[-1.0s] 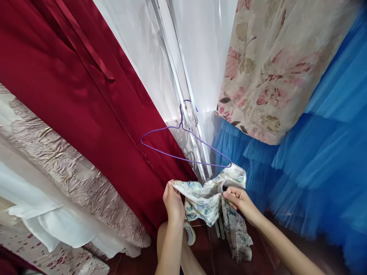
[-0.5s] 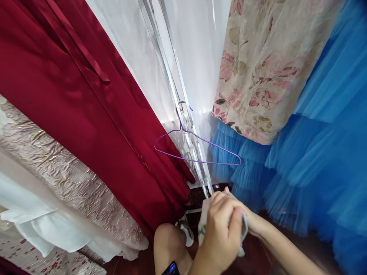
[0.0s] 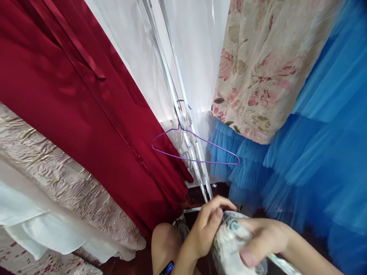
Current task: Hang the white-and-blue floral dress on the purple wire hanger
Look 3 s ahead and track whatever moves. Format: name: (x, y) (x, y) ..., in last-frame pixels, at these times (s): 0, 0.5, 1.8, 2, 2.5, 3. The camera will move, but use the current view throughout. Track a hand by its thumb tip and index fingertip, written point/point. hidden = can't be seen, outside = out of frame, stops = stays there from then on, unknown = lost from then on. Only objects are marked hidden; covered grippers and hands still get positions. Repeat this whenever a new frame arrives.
white-and-blue floral dress: (231, 246) (255, 218) (197, 174) (194, 173) (207, 177) (205, 184)
purple wire hanger: (189, 145) (189, 145) (182, 137) (183, 137) (183, 139) (185, 140)
left hand: (222, 214)/(235, 218) (218, 257)/(211, 235) (154, 157)/(154, 153) (153, 151)/(153, 145) (162, 137)/(157, 133) (154, 156)/(155, 152)
right hand: (247, 259)/(234, 256) (259, 160)/(256, 177) (204, 144)/(204, 149) (206, 142)/(204, 147) (211, 132)/(205, 148) (247, 149)/(232, 153)

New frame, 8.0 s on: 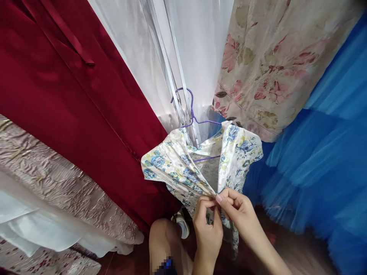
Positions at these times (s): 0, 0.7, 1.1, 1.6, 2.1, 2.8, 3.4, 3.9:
white-and-blue floral dress: (202, 180) (200, 176) (202, 175) (204, 167) (219, 181) (220, 217) (248, 263) (238, 239)
left hand: (216, 206)/(220, 208) (214, 204)/(216, 206) (193, 148)/(195, 138) (146, 134)/(150, 134) (170, 168)/(173, 169) (292, 252)/(299, 258) (230, 258)/(234, 257) (174, 206)/(163, 217)
right hand: (218, 195)/(223, 209) (195, 137)/(199, 147) (198, 140)/(203, 150) (207, 161)/(212, 170) (232, 171)/(234, 180) (248, 215)/(233, 203) outside (263, 215)/(270, 220)

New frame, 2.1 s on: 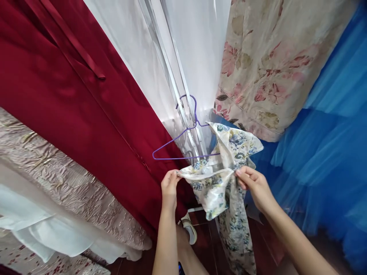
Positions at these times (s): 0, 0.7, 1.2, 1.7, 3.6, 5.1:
white-and-blue floral dress: (225, 182) (227, 218) (259, 261) (247, 238) (231, 192) (216, 189)
left hand: (176, 171)/(179, 172) (300, 248)/(308, 254) (240, 257)/(244, 258) (183, 208)/(172, 219) (167, 148)/(172, 150) (160, 157)/(162, 161)
right hand: (237, 172)/(239, 181) (255, 214)/(239, 204) outside (270, 213)/(277, 218) (254, 140)/(264, 154) (243, 179)/(239, 178)

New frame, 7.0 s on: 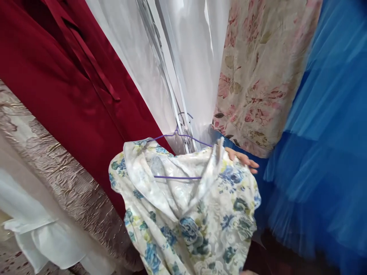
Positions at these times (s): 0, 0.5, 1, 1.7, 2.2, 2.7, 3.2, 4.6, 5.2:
white-and-blue floral dress: hidden hidden (191, 207) (195, 205) (201, 187) (190, 188) (194, 192) (213, 212) (216, 247)

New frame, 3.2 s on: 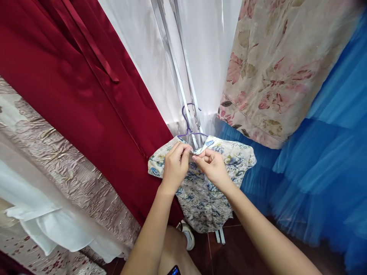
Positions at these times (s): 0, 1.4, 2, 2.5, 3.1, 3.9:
white-and-blue floral dress: (204, 182) (220, 201) (226, 236) (259, 225) (213, 197) (207, 174)
left hand: (190, 149)/(192, 153) (176, 174)/(178, 176) (228, 197)/(231, 195) (231, 237)/(229, 216) (188, 201)/(190, 198) (155, 147)/(161, 140)
right hand: (192, 157)/(199, 163) (209, 190)/(218, 197) (226, 218)/(243, 228) (256, 172)/(258, 188) (208, 131)/(209, 141) (210, 141)/(209, 147)

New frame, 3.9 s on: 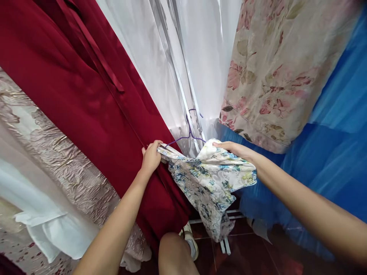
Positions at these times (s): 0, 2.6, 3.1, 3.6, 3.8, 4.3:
white-and-blue floral dress: (209, 180) (216, 202) (212, 201) (210, 200) (208, 200) (211, 195)
purple wire hanger: (190, 145) (204, 140) (207, 145) stops
right hand: (212, 146)/(212, 152) (262, 227)/(243, 217) unknown

